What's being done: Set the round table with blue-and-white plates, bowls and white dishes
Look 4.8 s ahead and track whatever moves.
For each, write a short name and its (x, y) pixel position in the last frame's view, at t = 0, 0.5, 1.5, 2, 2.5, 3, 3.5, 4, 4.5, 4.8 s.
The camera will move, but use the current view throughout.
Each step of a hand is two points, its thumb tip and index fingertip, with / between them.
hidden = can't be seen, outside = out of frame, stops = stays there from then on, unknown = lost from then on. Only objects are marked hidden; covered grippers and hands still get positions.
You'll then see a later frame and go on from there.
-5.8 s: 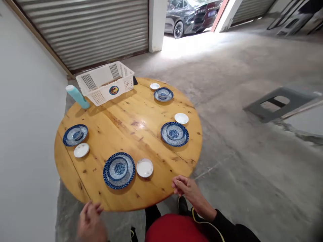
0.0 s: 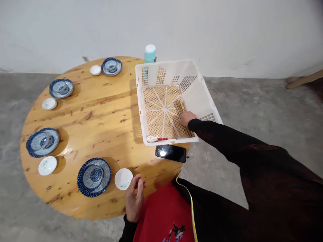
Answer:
bundle of wooden chopsticks: (183, 116) (182, 117) (182, 121) (179, 115) (200, 95) (112, 213) outside outside (92, 209) (103, 175)
left hand: (142, 179)/(142, 177) (142, 179)/(143, 177) (140, 186)/(143, 183) (142, 183)/(141, 181) (140, 181)/(141, 177) (120, 171)/(129, 165) (115, 181)/(122, 177) (119, 183)/(126, 189) (128, 191)/(131, 189) (125, 178)/(125, 183)

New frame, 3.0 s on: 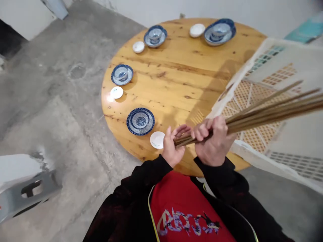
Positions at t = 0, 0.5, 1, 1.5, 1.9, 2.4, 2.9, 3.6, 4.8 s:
bundle of wooden chopsticks: (242, 123) (199, 141) (189, 153) (180, 122) (176, 114) (179, 91) (176, 79) (174, 81) (173, 79)
left hand: (171, 126)/(186, 126) (163, 129)/(173, 131) (167, 133)/(171, 140) (172, 143)/(172, 144) (173, 133)/(167, 138) (170, 108)/(168, 108) (130, 109)/(131, 110) (123, 105)/(125, 106) (155, 87)/(157, 85)
right hand: (217, 112)/(212, 131) (177, 129)/(177, 138) (165, 139)/(166, 150) (173, 115)/(176, 127) (164, 112)/(166, 120) (172, 98)/(173, 97) (172, 85)/(175, 83) (170, 84)/(176, 86) (161, 84)/(166, 82)

